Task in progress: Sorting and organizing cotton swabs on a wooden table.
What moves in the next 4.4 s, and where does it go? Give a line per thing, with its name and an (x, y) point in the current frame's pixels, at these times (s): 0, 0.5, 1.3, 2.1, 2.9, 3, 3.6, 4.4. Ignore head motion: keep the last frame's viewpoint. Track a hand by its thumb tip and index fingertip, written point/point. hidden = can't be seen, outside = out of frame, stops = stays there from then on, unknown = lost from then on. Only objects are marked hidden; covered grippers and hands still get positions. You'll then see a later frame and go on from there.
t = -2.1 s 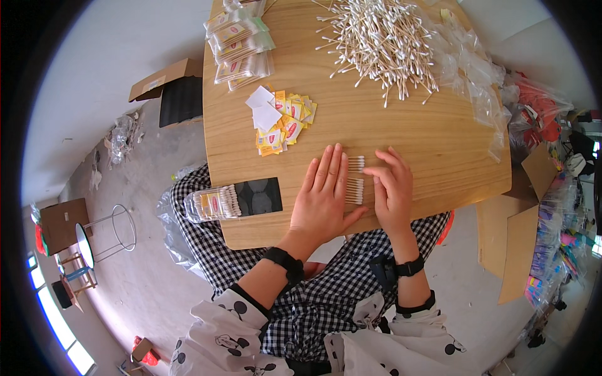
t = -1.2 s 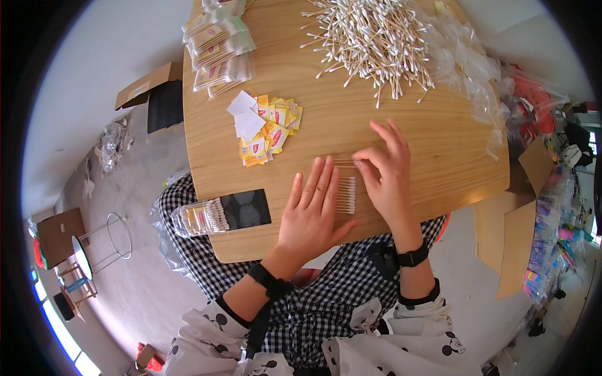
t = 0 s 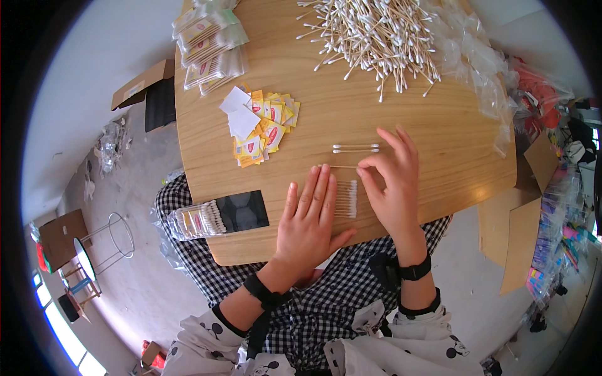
row of cotton swabs: (343, 199) (341, 202) (342, 203) (343, 204) (343, 206) (343, 206) (320, 209) (276, 209)
single cotton swab: (342, 166) (353, 147) stops
right hand: (367, 167)/(370, 161) (381, 189)/(372, 187) (373, 209)/(361, 214) (372, 204)/(359, 201) (371, 200)/(359, 189) (370, 199)/(359, 188) (329, 176)/(338, 140) (288, 175)/(270, 139)

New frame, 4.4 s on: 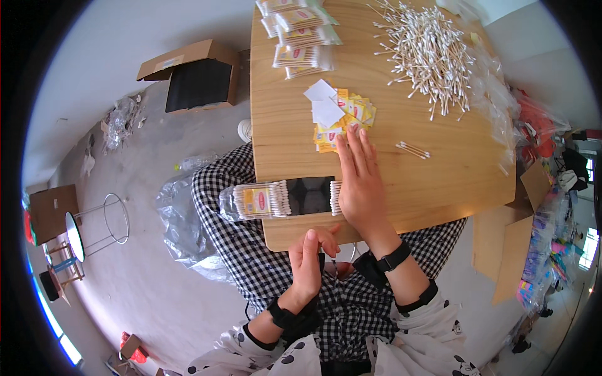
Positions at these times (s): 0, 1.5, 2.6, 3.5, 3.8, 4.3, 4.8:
row of cotton swabs: (337, 198) (289, 199) (277, 200) hidden hidden hidden hidden
clear swab bag with yellow label: (255, 200) (275, 200) (267, 201) (266, 203) (267, 200) (299, 241) (367, 203)
left hand: (304, 228)/(328, 252) (252, 167)/(257, 189) (260, 183)/(249, 172) (273, 214)/(267, 183) (268, 197)/(255, 181) (316, 247)/(302, 226) (374, 198)/(374, 191)
right hand: (349, 170)/(342, 135) (298, 168)/(288, 134) (280, 171)/(281, 133) (286, 180)/(272, 149) (315, 191)/(311, 161) (331, 245)/(305, 210) (386, 196)/(367, 184)

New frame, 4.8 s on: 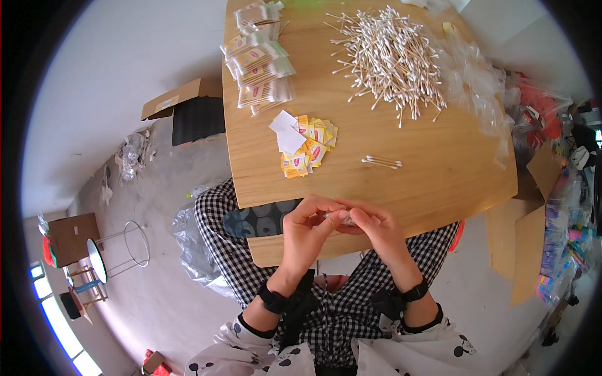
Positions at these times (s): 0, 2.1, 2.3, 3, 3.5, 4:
left hand: (342, 214)/(341, 207) (342, 218)/(340, 201) (340, 217)/(340, 202) (338, 214)/(339, 207) (342, 228)/(343, 209) (342, 220)/(344, 203)
right hand: (352, 211)/(336, 201) (348, 212)/(338, 196) (353, 204)/(339, 194) (365, 204)/(337, 201) (363, 207)/(338, 198) (356, 216)/(348, 201)

